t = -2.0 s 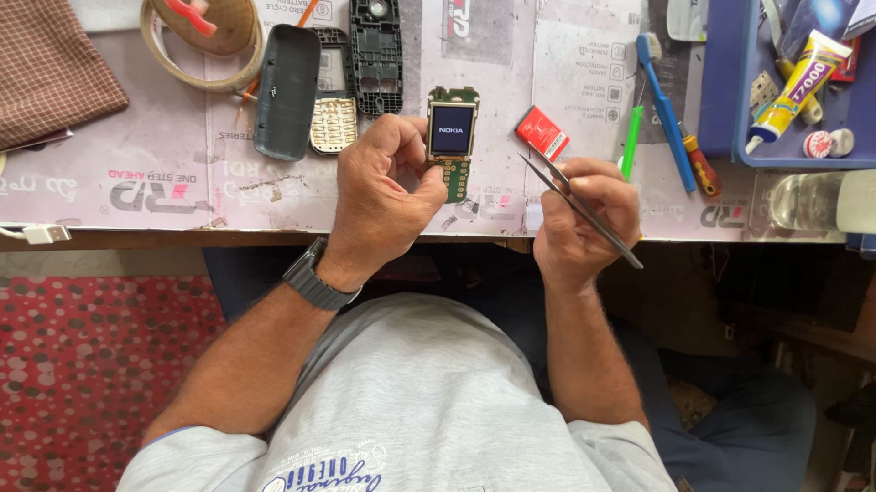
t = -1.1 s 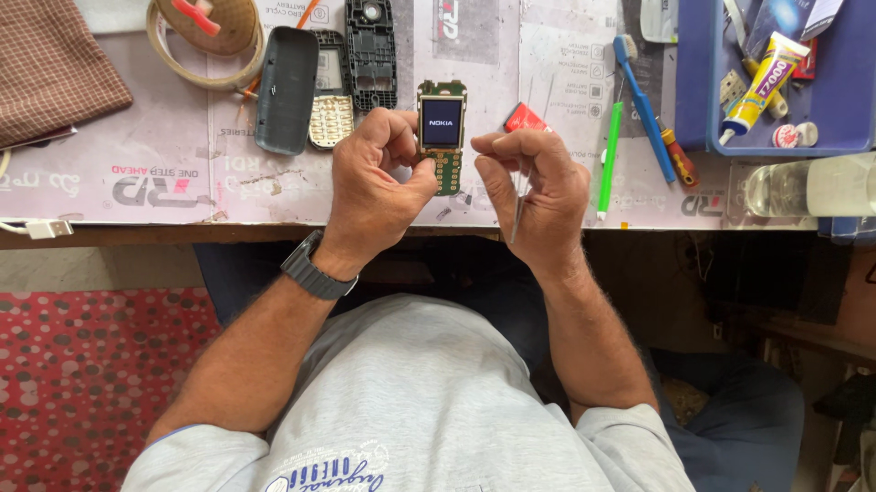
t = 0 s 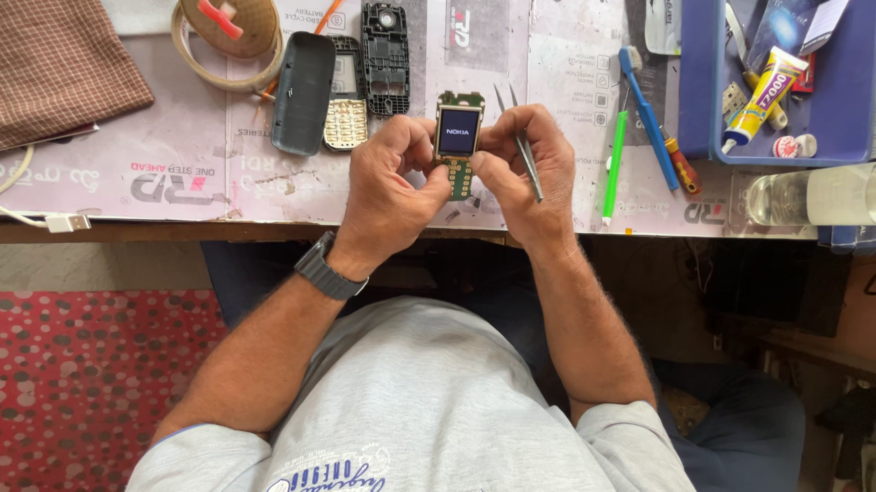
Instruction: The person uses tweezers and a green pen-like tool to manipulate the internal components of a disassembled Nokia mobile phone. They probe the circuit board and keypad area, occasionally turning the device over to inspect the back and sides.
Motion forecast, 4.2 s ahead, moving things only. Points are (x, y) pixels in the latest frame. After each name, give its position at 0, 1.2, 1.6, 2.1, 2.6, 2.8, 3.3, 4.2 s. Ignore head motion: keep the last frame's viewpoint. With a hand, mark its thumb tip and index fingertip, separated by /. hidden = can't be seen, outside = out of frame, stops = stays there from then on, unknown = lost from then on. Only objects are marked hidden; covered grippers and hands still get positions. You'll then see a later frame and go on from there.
Nokia phone circuit board with screen: (456, 146) (463, 137) (458, 141) (452, 139) (450, 138) (449, 137) stops
metal tweezers: (524, 146) (523, 155) (519, 159) (522, 175) (583, 201) (560, 201) (572, 198) (571, 201)
left hand: (448, 165)/(429, 158) (437, 165)/(425, 123) (449, 167)/(428, 121) (447, 166)/(414, 127) (441, 165)/(411, 127) stops
right hand: (478, 155)/(493, 131) (471, 165)/(505, 152) (467, 169)/(501, 154) (475, 166)/(497, 150) (569, 201)/(582, 162) (540, 182)/(554, 163) (553, 172)/(568, 156) (550, 174)/(564, 158)

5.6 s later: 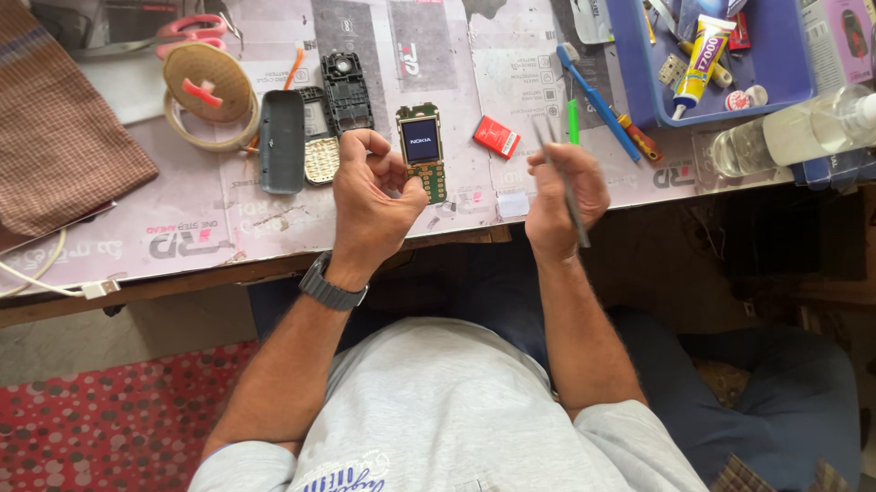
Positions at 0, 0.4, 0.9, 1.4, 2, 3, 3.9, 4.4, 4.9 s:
metal tweezers: (565, 184) (586, 174) (561, 184) (551, 187) (554, 178) (551, 181) stops
right hand: (545, 164)/(553, 149) (595, 172)/(581, 145) (552, 177)/(550, 147) (516, 177)/(532, 158) (530, 168)/(536, 147) (514, 174)/(533, 151) (508, 172)/(526, 153) stops

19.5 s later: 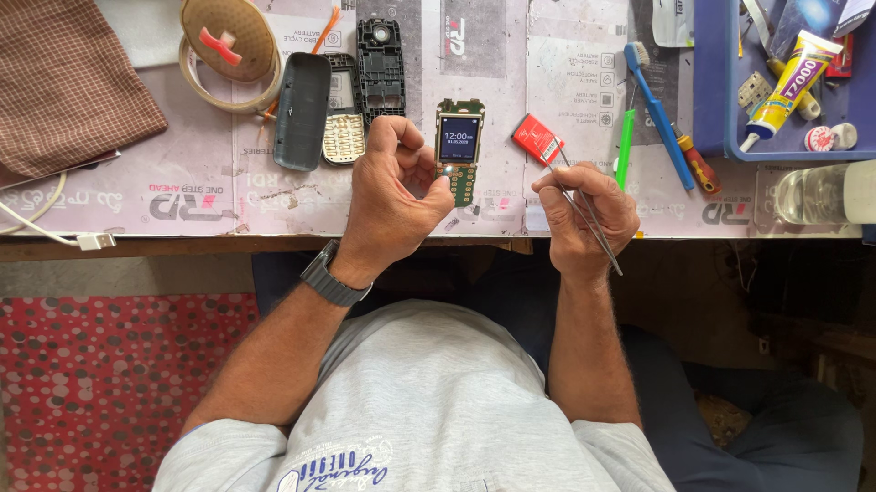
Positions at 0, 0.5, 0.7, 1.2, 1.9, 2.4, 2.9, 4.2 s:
Nokia phone circuit board with screen: (458, 153) (458, 152) (458, 152) (459, 153) (458, 149) (457, 148) (456, 153) (448, 137)
metal tweezers: (584, 208) (584, 209) (587, 206) (538, 206) (521, 177) (523, 174) (527, 171) (498, 273)
left hand: (447, 179)/(422, 146) (447, 178)/(421, 147) (449, 176)/(421, 145) (452, 179)/(421, 147) (451, 174)/(419, 146) (450, 176)/(421, 144) (453, 180)/(430, 116) (451, 160)/(423, 95)
right hand: (544, 184)/(561, 173) (545, 185)/(561, 173) (554, 183)/(569, 165) (495, 178)/(510, 162) (471, 181)/(486, 149) (473, 176)/(490, 149) (474, 179)/(492, 152) (489, 256)/(485, 251)

